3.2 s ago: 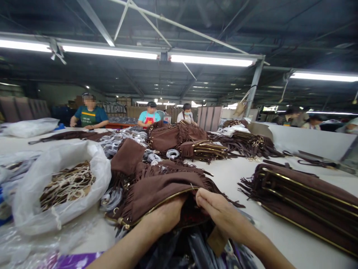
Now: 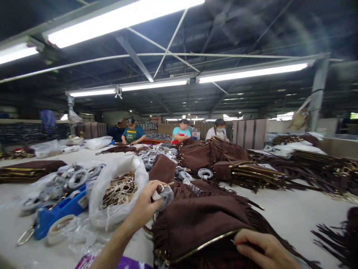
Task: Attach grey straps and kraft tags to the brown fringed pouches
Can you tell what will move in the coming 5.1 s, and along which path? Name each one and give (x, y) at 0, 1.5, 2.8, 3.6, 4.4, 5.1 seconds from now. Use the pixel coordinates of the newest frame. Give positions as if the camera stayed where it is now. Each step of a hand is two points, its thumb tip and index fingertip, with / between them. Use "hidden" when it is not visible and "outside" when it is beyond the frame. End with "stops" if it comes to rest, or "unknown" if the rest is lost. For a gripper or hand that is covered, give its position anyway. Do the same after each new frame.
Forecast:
brown fringed pouch: hidden (199, 217) (197, 219) (196, 220) (200, 225) (200, 224)
coiled grey strap: (163, 197) (217, 216) (220, 218) (207, 231) (209, 240) (210, 245)
left hand: (161, 202)/(167, 189) (220, 224)/(226, 208) (229, 226)/(237, 231) (243, 242)/(247, 234) (250, 259)/(256, 254) (248, 268)/outside

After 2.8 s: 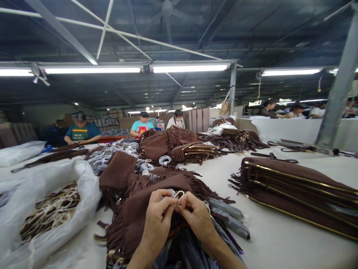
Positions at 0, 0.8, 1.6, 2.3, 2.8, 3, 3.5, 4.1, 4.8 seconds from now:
coiled grey strap: (169, 197) (158, 213) (160, 220) (161, 223) stops
left hand: (173, 202)/(179, 203) (182, 210)/(185, 202) (188, 220)/(191, 214) (186, 227)/(191, 227) (187, 229)/(191, 228) (186, 228)/(189, 230) (187, 230)/(191, 229) stops
right hand: (176, 206)/(183, 210) (190, 204)/(188, 195) (194, 217)/(189, 201) (197, 221)/(195, 207) (196, 226)/(195, 208) (197, 224)/(196, 208) (196, 224)/(197, 210) (196, 224)/(197, 211) (196, 225)/(197, 216)

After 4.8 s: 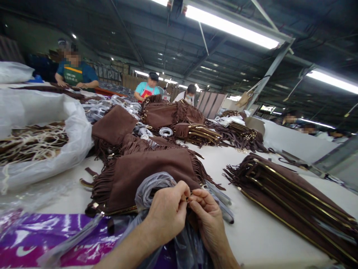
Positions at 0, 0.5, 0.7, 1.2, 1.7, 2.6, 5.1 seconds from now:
brown fringed pouch: (149, 174) (149, 174) (151, 175) (150, 174) (151, 178) (165, 174) (145, 180)
coiled grey strap: (154, 191) (155, 192) (156, 193) (159, 197) hidden hidden hidden
left hand: (181, 203)/(188, 203) (181, 205)/(188, 204) (180, 205)/(187, 204) (156, 208)/(160, 215) (124, 205)/(132, 204) (137, 168)/(138, 179) unknown
right hand: (192, 201)/(194, 193) (190, 203)/(191, 197) (187, 203)/(188, 199) (170, 207)/(167, 183) (184, 213)/(175, 207) (174, 191)/(166, 181) (177, 200)/(175, 177)

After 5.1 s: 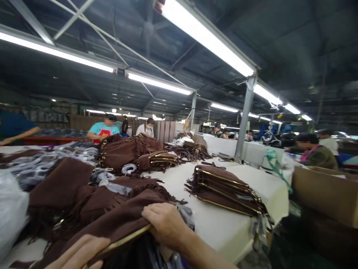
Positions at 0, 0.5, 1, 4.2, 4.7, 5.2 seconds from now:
brown fringed pouch: (109, 228) (211, 131) (221, 174) hidden hidden hidden
right hand: (142, 233)/(137, 212) (222, 131)/(220, 131) (213, 176)/(214, 175) unknown

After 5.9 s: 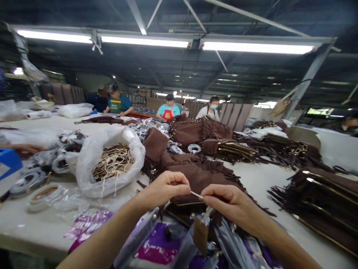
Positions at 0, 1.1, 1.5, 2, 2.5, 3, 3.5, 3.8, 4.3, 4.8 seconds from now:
brown fringed pouch: (204, 183) (194, 184) (204, 187) (204, 186) (200, 185) (201, 188) (199, 185) (199, 184) (202, 185) (204, 185)
kraft tag with string: (201, 235) outside (276, 266) (249, 252) (223, 239) (200, 227) (191, 215) (185, 213) stops
left hand: (190, 190)/(186, 194) (237, 197)/(243, 200) (167, 196)/(167, 195) (162, 206)/(164, 208) (164, 202)/(167, 203) (160, 204)/(162, 206) (159, 199)/(163, 203) (162, 192)/(163, 196) (170, 203)/(166, 201) (163, 203)/(166, 213)
right hand: (202, 198)/(204, 207) (256, 222)/(257, 229) (260, 222)/(256, 225) (180, 216)/(185, 227) (175, 199)/(174, 205) (174, 196)/(176, 203) (170, 195)/(173, 201) (164, 195)/(166, 199) (164, 190)/(169, 198) (166, 193)/(171, 201)

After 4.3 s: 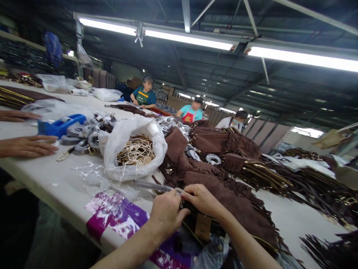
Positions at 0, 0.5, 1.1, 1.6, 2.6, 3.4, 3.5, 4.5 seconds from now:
brown fringed pouch: (229, 203) (233, 205) (238, 206) stops
kraft tag with string: (203, 226) (201, 227) (206, 231) (201, 229) (206, 232) (186, 191) (185, 191) (178, 196)
left hand: (186, 210)/(182, 205) (179, 207)/(180, 218) (176, 198)/(174, 205) (186, 200)/(185, 200) (187, 194)/(181, 200) (180, 191)/(181, 193) (181, 191)/(183, 193) (150, 205)/(155, 207)
right hand: (182, 193)/(186, 204) (183, 197)/(187, 208) (185, 196)/(182, 200) (186, 197)/(188, 209) (192, 194)/(192, 200) (195, 194)/(185, 192) (193, 195)/(183, 194) (186, 201)/(181, 204)

